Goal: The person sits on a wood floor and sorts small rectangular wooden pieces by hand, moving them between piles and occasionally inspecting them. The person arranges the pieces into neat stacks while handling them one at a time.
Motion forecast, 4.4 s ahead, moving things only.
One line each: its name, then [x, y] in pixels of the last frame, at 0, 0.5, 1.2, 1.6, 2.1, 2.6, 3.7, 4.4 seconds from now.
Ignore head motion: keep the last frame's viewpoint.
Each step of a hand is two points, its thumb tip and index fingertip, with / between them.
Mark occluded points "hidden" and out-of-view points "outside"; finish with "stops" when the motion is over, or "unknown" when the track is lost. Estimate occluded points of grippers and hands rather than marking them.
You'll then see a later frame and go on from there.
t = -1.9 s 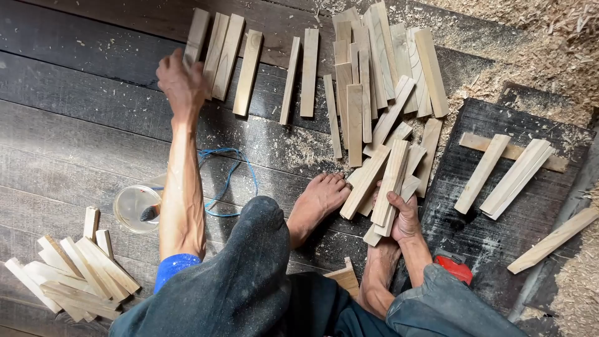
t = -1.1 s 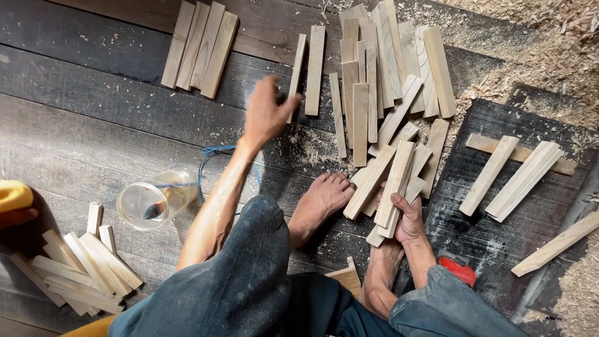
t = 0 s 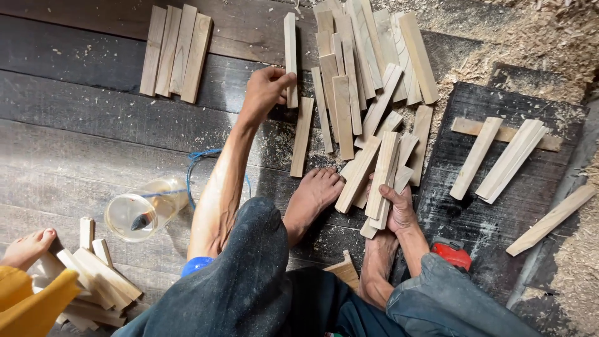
pale flat wooden slat: [291, 60] [276, 87] [276, 101] stops
pale wooden slat: hidden hidden hidden hidden hidden hidden [234, 41] [214, 61]
brownish wooden slat: [343, 117] [343, 117] [365, 115] [369, 138] stops
long pale wooden slat: [380, 104] [380, 104] [378, 82] [402, 89] stops
yellowish wooden slat: hidden [332, 96] [332, 96] [332, 98] [323, 130] [326, 144] stops
left hand: [331, 191]/[337, 185] [283, 108]/[269, 103] [369, 137]/[355, 112] [347, 121]/[328, 111] [324, 126]/[320, 122] [342, 106]/[325, 95] [225, 55]/[219, 40] [329, 84]/[317, 81]

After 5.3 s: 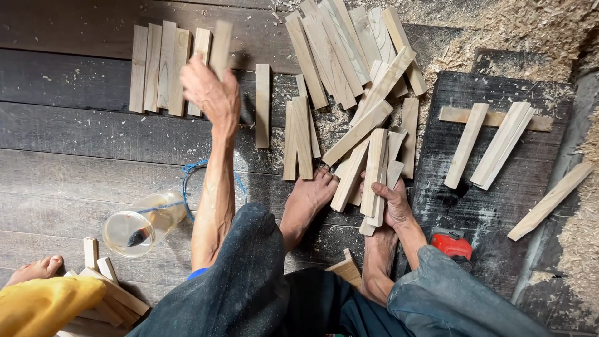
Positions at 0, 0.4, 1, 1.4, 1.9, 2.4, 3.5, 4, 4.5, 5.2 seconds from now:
pale wooden slat: [219, 56] [205, 72] stops
streaked wooden slat: hidden hidden hidden hidden hidden hidden hidden [327, 56] [316, 35] [226, 68]
thin wooden slat: [309, 116] [310, 117] [313, 134] stops
left hand: [221, 61]/[200, 56] [309, 86]/[297, 78] [353, 66]/[325, 65] [343, 74]/[313, 66] [360, 79]/[322, 55] [348, 97]/[327, 80] [357, 83]/[333, 78] [360, 76]/[340, 62] [298, 65]/[298, 70] [313, 63]/[293, 69]

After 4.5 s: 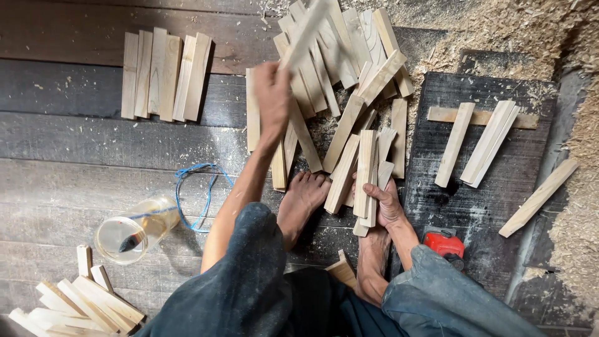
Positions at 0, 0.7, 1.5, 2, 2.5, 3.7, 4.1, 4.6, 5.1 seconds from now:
streaked wooden slat: [303, 39] [216, 74] stops
beige wooden slat: [294, 75] [294, 74] [321, 143] stops
whitish wooden slat: hidden hidden hidden [307, 61] [305, 47] [266, 78] stops
pale wooden slat: hidden hidden hidden hidden [295, 45] [301, 51] [295, 49] [296, 52] [167, 45]
left hand: [287, 69]/[287, 74] [302, 67]/[283, 73] [309, 85]/[292, 86] [319, 77]/[304, 83] [311, 70]/[303, 70] [319, 57]/[298, 58] [297, 58]/[299, 59] [297, 66]/[296, 55] [217, 61]/[191, 51]

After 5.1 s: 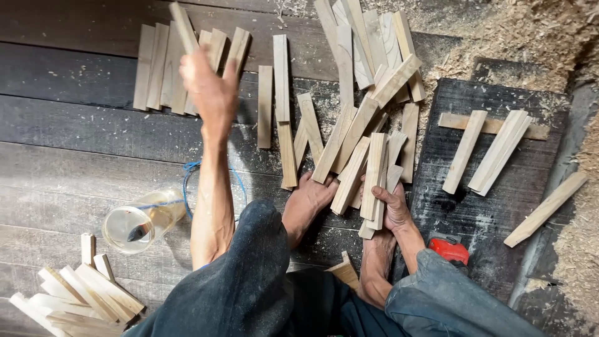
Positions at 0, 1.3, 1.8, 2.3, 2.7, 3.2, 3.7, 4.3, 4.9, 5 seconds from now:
whitish wooden slat: [282, 78] [274, 88] [295, 117] [299, 108] [295, 107] [181, 55] [184, 74] stops
pale wooden slat: [189, 39] [176, 65] stops
bunch of wooden slats: [374, 181] [376, 182] [376, 182] [376, 182] [376, 181] [374, 182] [380, 181] [409, 137] stops
yellowish wooden slat: [286, 148] [286, 148] [286, 148] [286, 148] [286, 148] [286, 148] [288, 144] [317, 100] stops
left hand: [235, 58]/[210, 47] [293, 88]/[284, 82] [320, 122]/[313, 109] [296, 100]/[309, 113] [290, 96]/[306, 116] [198, 68]/[174, 45] [307, 141]/[281, 135] [324, 133]/[316, 123] [328, 162]/[318, 150] [328, 162]/[319, 150]
right hand: [373, 187]/[368, 173] [374, 187]/[369, 176] [375, 188]/[371, 177] [374, 188]/[372, 177] [374, 188]/[373, 176] [372, 189]/[370, 172] [375, 185]/[380, 169] [409, 141]/[447, 114] [345, 190]/[370, 161] [350, 193]/[370, 165]

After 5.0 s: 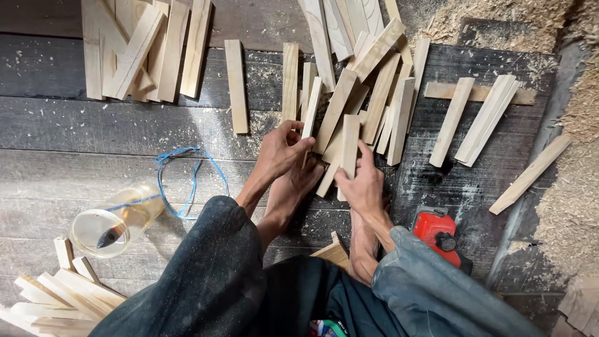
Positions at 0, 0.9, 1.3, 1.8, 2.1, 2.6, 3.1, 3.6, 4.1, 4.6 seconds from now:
beige wooden slat: [311, 114] [294, 111] stops
brownish wooden slat: [335, 111] [339, 106] [340, 108] [331, 112] [346, 94] [346, 92] [336, 148] [340, 168] stops
long pale wooden slat: [375, 53] [375, 53] [375, 53] [375, 53] [375, 53] [379, 38] hidden hidden hidden hidden
pale wooden slat: hidden hidden hidden hidden hidden [372, 132] [373, 113] [361, 105] [168, 32] [134, 45]
left hand: [313, 143]/[303, 130] [326, 160]/[333, 148] [340, 165]/[328, 160] [345, 173]/[327, 176] [353, 109]/[339, 98] [360, 99]/[345, 95] [359, 129]/[352, 135] [365, 136]/[345, 101] [205, 53]/[140, 13] [172, 28]/[155, 4]
right hand: [338, 174]/[357, 142] [351, 187]/[357, 172] [347, 186]/[360, 173] [382, 163]/[392, 154] [372, 159]/[389, 144] [357, 164]/[365, 149] [364, 155]/[372, 137] [353, 163]/[364, 143] [348, 175]/[351, 157] [344, 173]/[351, 155]

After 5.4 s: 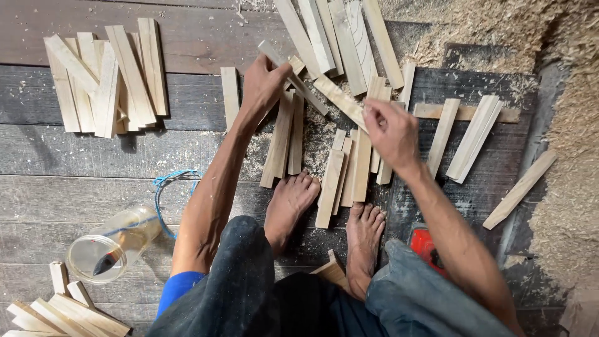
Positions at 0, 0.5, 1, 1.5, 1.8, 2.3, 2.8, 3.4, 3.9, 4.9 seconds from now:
greyish wooden slat: [294, 78] [280, 101] [322, 124] hidden hidden hidden hidden hidden hidden hidden
grained wooden slat: [361, 45] [357, 46] [356, 68] [379, 74] stops
pale wooden slat: hidden hidden [324, 23] [324, 23] [324, 23] [344, 37] [348, 28] [339, 45] stops
pale wooden stick: [297, 33] [297, 33] [297, 33] [297, 33] [290, 27] [293, 22] [308, 18] [300, 28] [303, 33] [345, 128]
left hand: [288, 69]/[281, 70] [275, 95]/[274, 84] [331, 100]/[317, 79] [340, 120]/[324, 115] [316, 45]/[299, 29] [305, 30]/[286, 24] [311, 25]/[307, 18] [289, 39]/[304, 22] [291, 46]/[310, 31] [314, 139]/[313, 117]
right hand: [366, 112]/[365, 102] [349, 87]/[363, 40] [359, 101]/[361, 79] [367, 103]/[370, 96] [336, 83]/[341, 50] [344, 81]/[353, 66] [348, 83]/[356, 64] [348, 91]/[353, 75] [348, 97]/[352, 82] [403, 107]/[395, 105]

